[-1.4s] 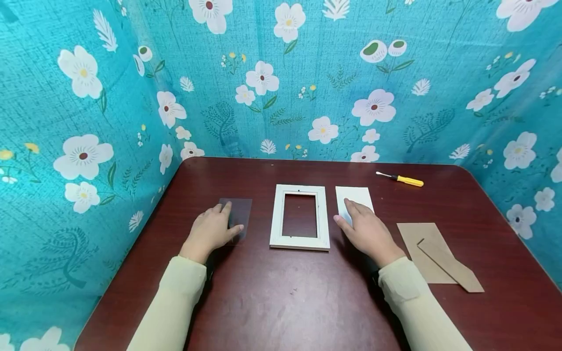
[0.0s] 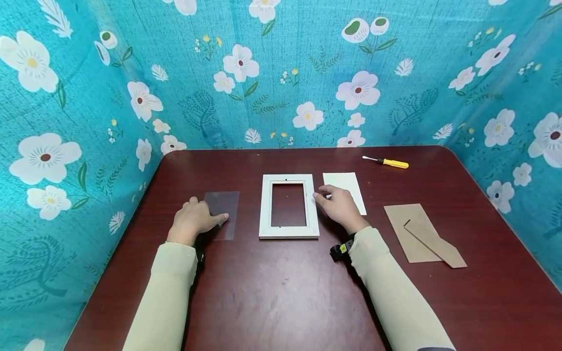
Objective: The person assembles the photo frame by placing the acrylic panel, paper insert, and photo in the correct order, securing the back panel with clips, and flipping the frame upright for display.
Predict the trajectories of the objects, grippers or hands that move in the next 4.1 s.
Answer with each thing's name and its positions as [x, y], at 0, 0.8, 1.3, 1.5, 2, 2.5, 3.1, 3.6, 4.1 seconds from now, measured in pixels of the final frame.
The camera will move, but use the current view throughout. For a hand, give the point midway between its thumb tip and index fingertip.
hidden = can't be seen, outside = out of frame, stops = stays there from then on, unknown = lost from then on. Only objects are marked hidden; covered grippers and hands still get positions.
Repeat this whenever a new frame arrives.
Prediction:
left hand: [218, 215] [218, 216] [223, 213] [222, 214] [214, 216] [212, 215] [201, 204] [203, 204] [208, 199]

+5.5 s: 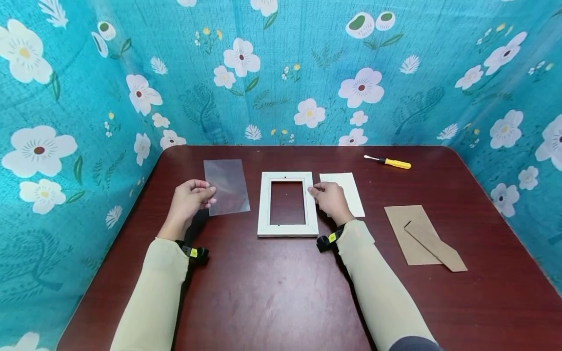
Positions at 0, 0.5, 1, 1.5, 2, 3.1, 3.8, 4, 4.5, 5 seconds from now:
clear acrylic panel: [227, 187] [237, 189] [241, 190] [244, 191] [251, 191] [271, 194] [280, 196] [282, 196] [286, 198] [286, 199]
left hand: [216, 187] [224, 184] [232, 185] [235, 186] [242, 185] [260, 185] [269, 187] [271, 187] [275, 188] [277, 189]

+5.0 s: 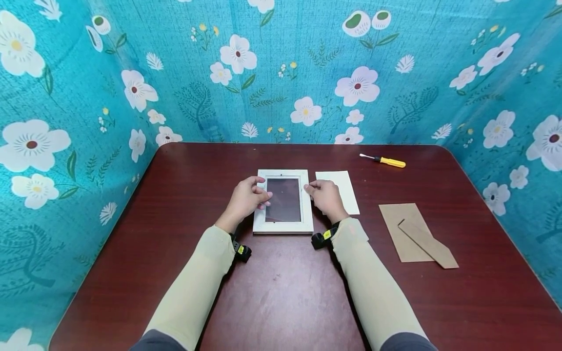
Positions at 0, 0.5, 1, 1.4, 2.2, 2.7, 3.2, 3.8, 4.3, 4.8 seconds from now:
left hand: [273, 187] [274, 189] [274, 189] [273, 190] [277, 193] [279, 194] [280, 197] [281, 195] [281, 197] [271, 189]

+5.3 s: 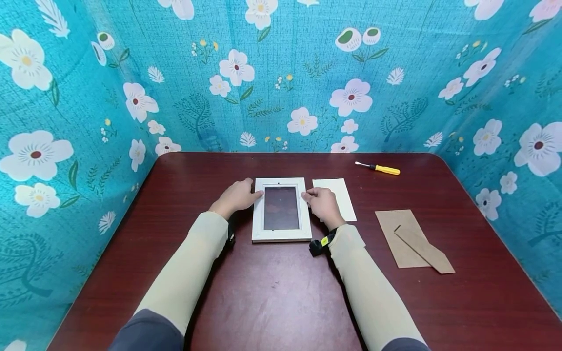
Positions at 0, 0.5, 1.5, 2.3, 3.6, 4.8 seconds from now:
right hand: [307, 193] [307, 193] [307, 194] [308, 191] [343, 177] [342, 186]

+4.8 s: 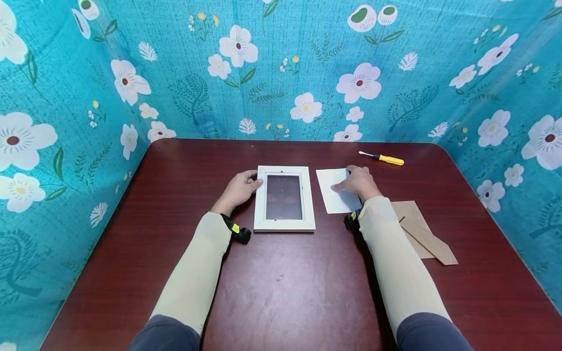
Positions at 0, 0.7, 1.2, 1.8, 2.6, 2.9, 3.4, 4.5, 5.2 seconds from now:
white paper insert: [339, 190] [342, 193] [341, 192] [340, 193] [335, 190] [336, 185] [338, 180] [332, 174] [325, 173]
right hand: [346, 178] [348, 184] [348, 185] [352, 179] [350, 180] [352, 174] [359, 167] [355, 163] [349, 162]

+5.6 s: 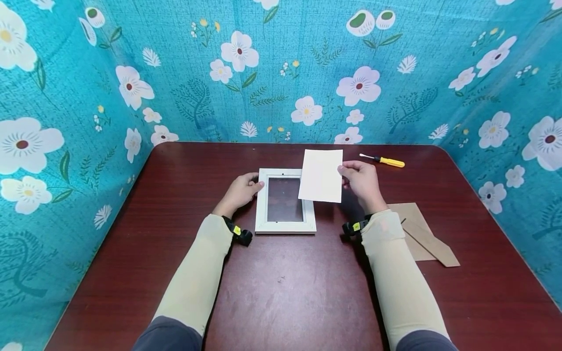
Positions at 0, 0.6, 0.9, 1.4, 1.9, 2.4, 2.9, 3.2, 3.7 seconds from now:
white paper insert: [321, 175] [314, 177] [311, 179] [305, 180] [298, 184] [294, 186] [289, 188] [287, 191] [285, 193]
right hand: [344, 166] [336, 167] [334, 167] [326, 168] [319, 172] [314, 175] [310, 177] [307, 179] [305, 181]

